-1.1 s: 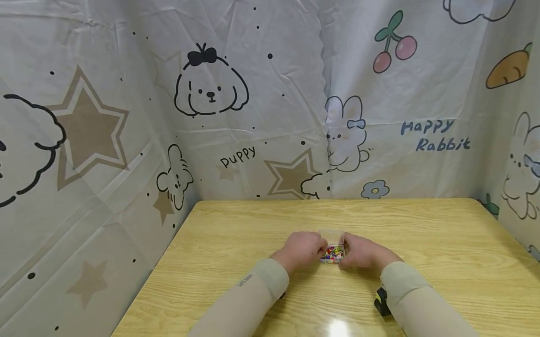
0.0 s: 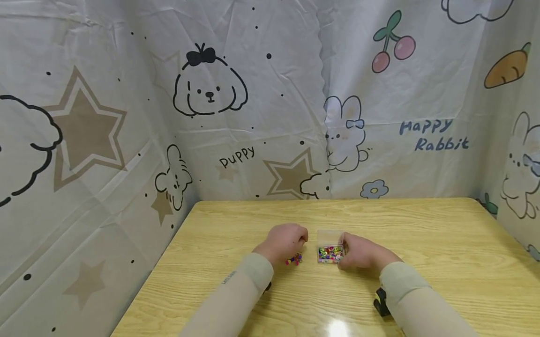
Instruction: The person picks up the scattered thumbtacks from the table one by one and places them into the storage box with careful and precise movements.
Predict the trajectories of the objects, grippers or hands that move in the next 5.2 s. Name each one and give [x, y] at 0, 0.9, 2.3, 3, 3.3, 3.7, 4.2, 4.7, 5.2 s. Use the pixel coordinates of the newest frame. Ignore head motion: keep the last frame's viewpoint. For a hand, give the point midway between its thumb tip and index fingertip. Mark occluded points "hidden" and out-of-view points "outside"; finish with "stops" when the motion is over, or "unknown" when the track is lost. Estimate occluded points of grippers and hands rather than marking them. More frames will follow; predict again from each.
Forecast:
small colored thumbtack: hidden [300, 247] [320, 248] [324, 251] hidden hidden hidden hidden hidden
left hand: [298, 238] [290, 241] [310, 247] [313, 250] [313, 248] [300, 239] [291, 242] stops

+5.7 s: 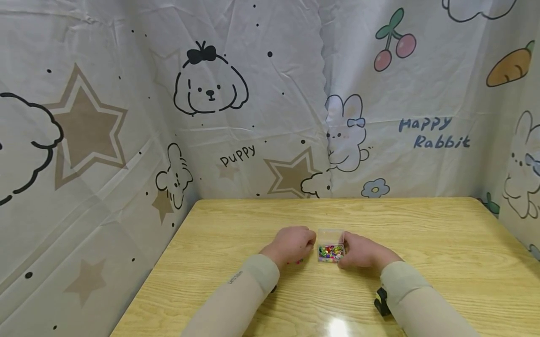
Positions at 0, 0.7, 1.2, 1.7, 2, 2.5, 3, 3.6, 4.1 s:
small colored thumbtack: [311, 243] [322, 247] [325, 250] hidden hidden hidden hidden hidden hidden
left hand: [303, 241] [313, 246] [312, 247] [312, 246] [306, 242] [295, 242] [294, 246] [297, 243] [299, 241]

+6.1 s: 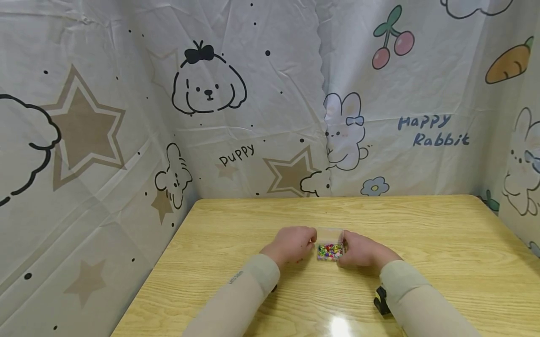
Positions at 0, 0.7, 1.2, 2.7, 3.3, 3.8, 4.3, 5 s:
small colored thumbtack: hidden hidden [297, 247] [321, 246] [323, 248] hidden hidden hidden
left hand: [306, 241] [288, 241] [288, 242] [310, 244] [313, 246] [304, 241] [294, 246] [294, 248]

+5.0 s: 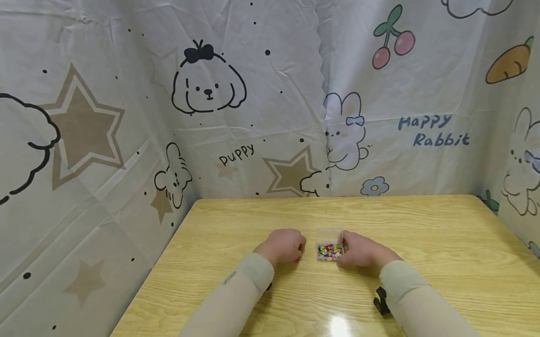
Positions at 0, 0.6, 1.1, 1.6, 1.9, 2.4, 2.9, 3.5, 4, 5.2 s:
small colored thumbtack: [301, 250] [305, 247] [315, 245] [319, 247] [323, 250] hidden hidden hidden hidden hidden
small colored thumbtack: hidden hidden hidden hidden hidden hidden hidden [300, 252] [303, 249] [325, 250]
left hand: [293, 248] [298, 245] [305, 242] [309, 244] [310, 247] [310, 246] [299, 250] [293, 252] [297, 250] [315, 250]

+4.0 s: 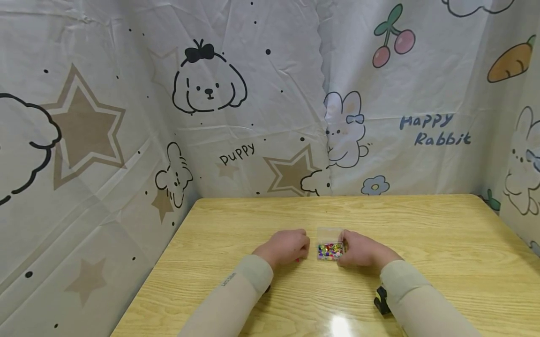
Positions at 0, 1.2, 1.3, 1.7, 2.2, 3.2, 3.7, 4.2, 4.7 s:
small colored thumbtack: [305, 247] [326, 248] [326, 248] hidden hidden hidden hidden hidden hidden
small colored thumbtack: hidden hidden hidden hidden hidden [302, 247] [310, 244] [325, 246] [328, 250]
left hand: [298, 249] [316, 248] [317, 248] [315, 247] [299, 240] [292, 243] [300, 242] [314, 244] [317, 248]

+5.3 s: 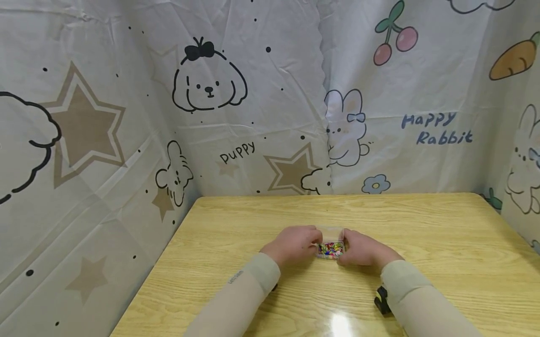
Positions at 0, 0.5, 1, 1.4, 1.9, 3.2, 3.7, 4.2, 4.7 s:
left hand: [309, 244] [290, 235] [285, 239] [288, 239] [295, 238] [314, 249] [302, 240] [287, 238] [285, 241]

